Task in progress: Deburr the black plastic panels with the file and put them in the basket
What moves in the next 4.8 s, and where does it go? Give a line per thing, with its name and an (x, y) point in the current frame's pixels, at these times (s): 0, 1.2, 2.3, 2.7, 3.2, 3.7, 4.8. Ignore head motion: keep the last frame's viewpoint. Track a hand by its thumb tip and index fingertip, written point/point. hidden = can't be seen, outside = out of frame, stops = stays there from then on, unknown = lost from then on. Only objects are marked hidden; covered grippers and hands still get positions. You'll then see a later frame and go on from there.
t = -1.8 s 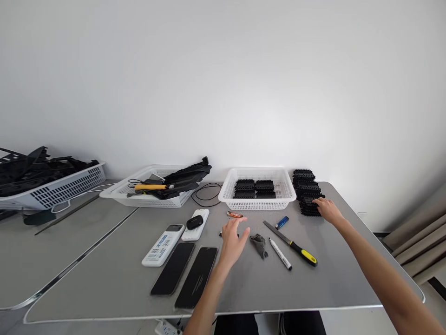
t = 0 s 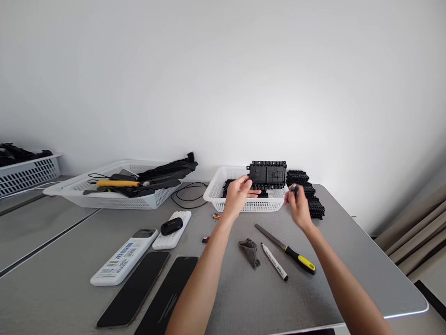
black plastic panel: (267, 174) (262, 178) (273, 182) (268, 180) (264, 180) (265, 180) (262, 170)
blue lighter: (294, 190) hidden (260, 198) (265, 196) (278, 190) (271, 192) (285, 183)
left hand: (254, 179)/(253, 178) (252, 185)/(251, 178) (254, 191)/(262, 185) (257, 189)/(260, 183) (253, 188)/(253, 179) (255, 188)/(255, 180) (252, 181)/(250, 174)

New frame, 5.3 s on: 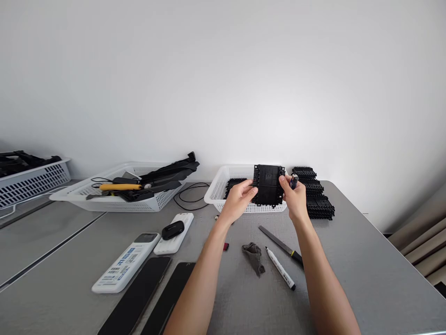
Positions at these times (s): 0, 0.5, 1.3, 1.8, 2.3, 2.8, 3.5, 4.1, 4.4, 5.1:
black plastic panel: (268, 184) (265, 188) (273, 184) (270, 183) (272, 181) (254, 173) (264, 181) (271, 183) (273, 183) (264, 182)
blue lighter: (293, 182) (285, 188) (271, 198) (277, 193) (270, 197) (284, 185) (295, 181) (261, 203) (263, 202) (285, 190)
left hand: (259, 188)/(256, 179) (254, 188)/(253, 181) (258, 192)/(263, 183) (257, 190)/(261, 181) (257, 191)/(263, 182) (247, 180)/(244, 177) (253, 186)/(248, 180) (255, 188)/(252, 184) (256, 188)/(253, 185) (251, 185)/(246, 182)

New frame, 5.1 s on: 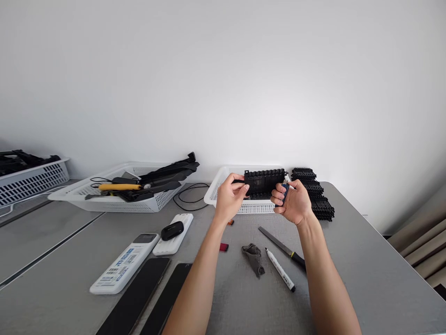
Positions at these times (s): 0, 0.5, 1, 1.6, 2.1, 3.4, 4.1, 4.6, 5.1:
black plastic panel: (264, 182) (271, 182) (256, 174) (264, 188) (262, 184) (271, 181) (254, 184) (269, 176) (262, 171)
blue lighter: (285, 191) (268, 199) (287, 185) (288, 186) (275, 195) (271, 195) (278, 185) (301, 183) (273, 195)
left hand: (251, 186)/(245, 183) (255, 188)/(251, 185) (247, 183)/(238, 180) (255, 184)/(254, 180) (255, 187)/(253, 180) (260, 190)/(262, 183) (246, 179)/(244, 174) (258, 186)/(253, 176) (252, 185)/(246, 176)
right hand: (287, 183)/(287, 191) (268, 190)/(267, 198) (272, 183)/(283, 189) (274, 185)/(283, 189) (272, 181)/(273, 193) (272, 183)/(269, 193) (265, 184)/(270, 188) (286, 178)/(294, 184) (272, 182)/(271, 194)

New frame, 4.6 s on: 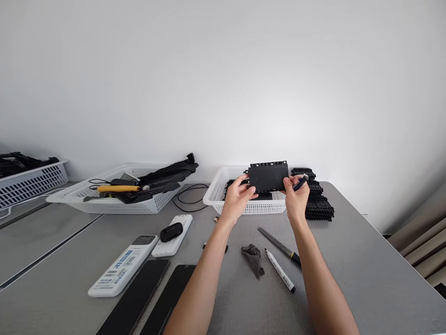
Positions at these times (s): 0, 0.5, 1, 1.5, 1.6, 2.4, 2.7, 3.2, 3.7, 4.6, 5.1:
black plastic panel: (268, 177) (261, 171) (271, 176) (270, 175) (266, 174) (266, 174) (258, 170) (261, 176) (271, 212) (259, 217) (257, 222)
blue lighter: (300, 183) (273, 196) (263, 202) (264, 200) (268, 200) (278, 196) (276, 196) (285, 228) (290, 237) stops
metal file with yellow and black handle: (288, 251) (288, 251) (288, 251) (288, 251) (288, 251) (288, 251) (288, 251) (288, 251) (288, 251) (292, 249) (296, 212)
left hand: (257, 187)/(252, 176) (252, 185)/(246, 176) (257, 189)/(254, 179) (255, 187)/(253, 177) (253, 185)/(250, 176) (252, 185)/(248, 175) (248, 183)/(242, 174) (250, 185)/(244, 181) (249, 216)/(255, 221) (254, 219)/(249, 213) (253, 223)/(247, 220)
right hand: (285, 178)/(294, 185) (272, 183)/(270, 194) (262, 192)/(263, 201) (263, 188)/(262, 200) (267, 186)/(266, 199) (276, 186)/(276, 194) (274, 181)/(269, 189) (284, 232)/(285, 232) (290, 208)/(285, 216) (292, 254)/(292, 250) (298, 213)/(299, 224)

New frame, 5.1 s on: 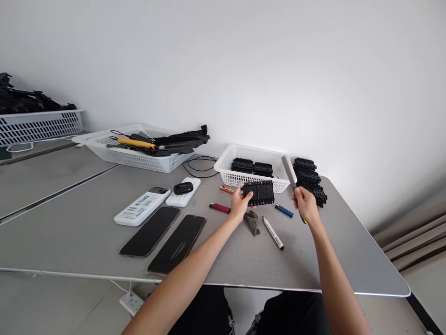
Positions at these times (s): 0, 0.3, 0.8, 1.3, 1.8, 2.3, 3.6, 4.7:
black plastic panel: (258, 193) (260, 198) (260, 199) (261, 201) (261, 202) (261, 200) (258, 200) (264, 205)
metal file with yellow and black handle: (295, 188) (275, 200) (278, 201) (274, 204) (272, 206) (275, 203) (279, 203) (287, 199)
left hand: (255, 192)/(249, 190) (257, 197)/(250, 194) (257, 197)/(250, 195) (258, 198)/(251, 196) (257, 199)/(251, 195) (257, 198)/(250, 195) (253, 197)/(247, 194) (263, 202)/(256, 197)
right hand: (297, 189)/(295, 199) (274, 198)/(282, 209) (274, 199)/(284, 209) (272, 200)/(282, 210) (269, 201)/(279, 211) (273, 200)/(282, 210) (279, 197)/(287, 209) (277, 198)/(279, 205)

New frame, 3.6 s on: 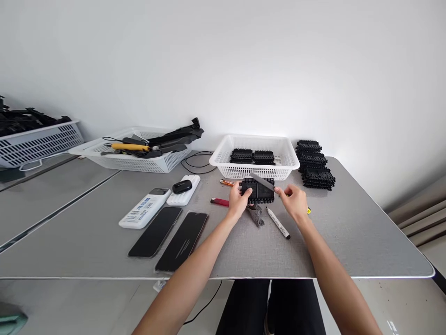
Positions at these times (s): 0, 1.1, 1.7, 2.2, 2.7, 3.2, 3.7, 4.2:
black plastic panel: (258, 191) (265, 195) (265, 199) (261, 185) (261, 195) (259, 192) stops
metal file with yellow and black handle: (279, 192) (288, 187) (286, 188) (287, 188) (288, 185) (270, 198) (272, 195) (274, 193)
left hand: (252, 189)/(246, 185) (262, 192)/(256, 188) (256, 186)/(255, 181) (252, 184)/(247, 186) (262, 189)/(257, 183) (260, 190)/(253, 186) (258, 190)/(252, 186) (257, 188)/(250, 184)
right hand: (280, 186)/(290, 197) (277, 187)/(281, 194) (274, 190)/(279, 195) (274, 188)/(277, 192) (287, 179)/(280, 188) (267, 192)/(270, 210) (271, 189)/(276, 208) (273, 190)/(278, 206)

